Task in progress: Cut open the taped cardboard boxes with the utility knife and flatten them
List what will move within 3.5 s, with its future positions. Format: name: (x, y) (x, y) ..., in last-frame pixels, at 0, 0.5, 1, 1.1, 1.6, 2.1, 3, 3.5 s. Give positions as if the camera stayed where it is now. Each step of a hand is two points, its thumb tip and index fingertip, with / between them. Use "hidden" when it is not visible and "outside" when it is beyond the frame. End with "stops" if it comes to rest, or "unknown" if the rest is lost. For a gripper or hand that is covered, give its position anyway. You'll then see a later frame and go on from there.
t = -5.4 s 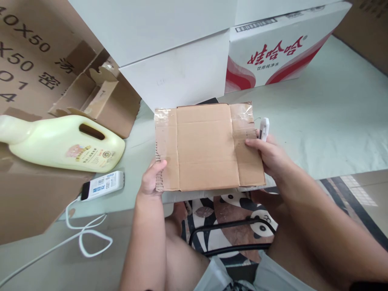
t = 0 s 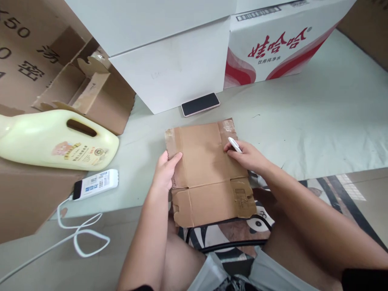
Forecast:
flattened brown cardboard box: (206, 168) (208, 170) (210, 153) (210, 155) (193, 141) (196, 141) (189, 139) (206, 139)
white utility knife: (235, 146) (236, 145) (253, 135) (254, 134) (220, 173) (209, 190) (253, 143) (253, 138)
left hand: (184, 152)/(179, 150) (182, 157)/(179, 151) (182, 158)/(178, 148) (184, 157)/(181, 153) (180, 146)/(176, 145) (185, 148)/(179, 148) (175, 149)/(169, 147) (182, 154)/(178, 147)
right hand: (228, 153)/(225, 153) (229, 154)/(225, 154) (238, 142)/(236, 139) (240, 140)/(237, 135) (215, 170)/(211, 165) (206, 186)/(201, 183) (237, 147)/(235, 149) (236, 145)/(236, 144)

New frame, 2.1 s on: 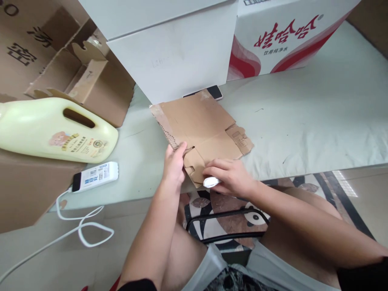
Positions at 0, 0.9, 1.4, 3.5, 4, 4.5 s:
flattened brown cardboard box: (199, 134) (192, 130) (210, 131) hidden (340, 45) (340, 45)
white utility knife: (211, 183) (258, 136) (258, 131) hidden hidden (336, 101)
left hand: (187, 140)/(181, 140) (178, 141)/(171, 139) (184, 147)/(179, 140) (196, 143)/(194, 148) (203, 145)/(201, 152) (191, 149)/(192, 155)
right hand: (208, 179)/(203, 176) (241, 140)/(239, 143) (240, 138)/(240, 137) unknown

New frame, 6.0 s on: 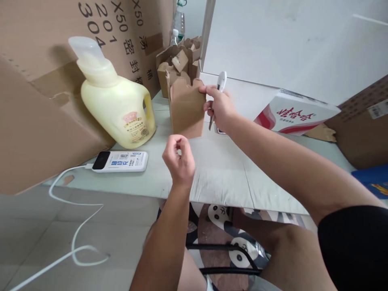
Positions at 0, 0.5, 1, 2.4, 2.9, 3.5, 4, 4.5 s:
white utility knife: (218, 95) (315, 186) (311, 215) (334, 193) (319, 188) (303, 183) (293, 177) (294, 182)
brown cardboard box with tabbed flaps: (187, 107) (227, 166) (232, 170) (230, 163) (230, 162) (240, 163) (230, 170) (224, 148)
left hand: (182, 141)/(186, 145) (201, 138)/(201, 138) (217, 136)/(206, 138) (224, 141)/(226, 137) (225, 140)/(226, 136) (224, 141)/(226, 137) (219, 146)/(231, 144) (209, 136)/(212, 143)
right hand: (207, 90)/(202, 93) (286, 180)/(286, 189) (288, 205)/(292, 202) (353, 183)/(322, 185) unknown

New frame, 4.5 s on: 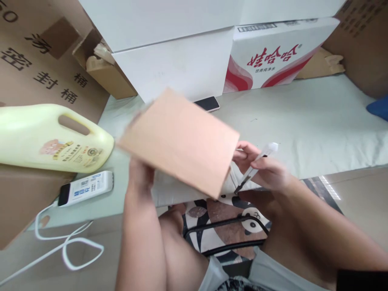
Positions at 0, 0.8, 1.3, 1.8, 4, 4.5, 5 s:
white utility knife: (256, 167) (265, 163) (288, 162) (290, 187) hidden hidden (374, 187)
brown cardboard box with tabbed flaps: (183, 141) (210, 146) (214, 145) (212, 145) (222, 141) stops
left hand: (147, 139)/(164, 141) (197, 156)/(205, 142) (208, 158)/(217, 145) (208, 158)/(216, 146) (224, 185)/(216, 144) (226, 183)/(217, 146) (219, 181)/(210, 143)
right hand: (248, 168)/(233, 152) (260, 154)/(243, 153) (265, 160)/(260, 159) (243, 166)/(241, 167) unknown

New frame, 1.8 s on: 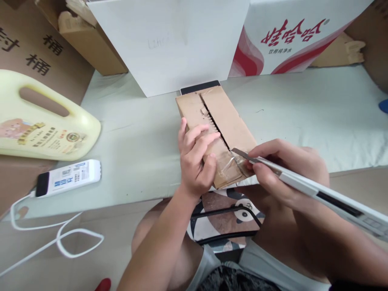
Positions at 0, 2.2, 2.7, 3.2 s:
brown cardboard box with tabbed flaps: (216, 136) (228, 132) stops
left hand: (211, 152)/(221, 138) (227, 183)/(222, 136) (229, 181)/(222, 138) (222, 179)/(215, 133)

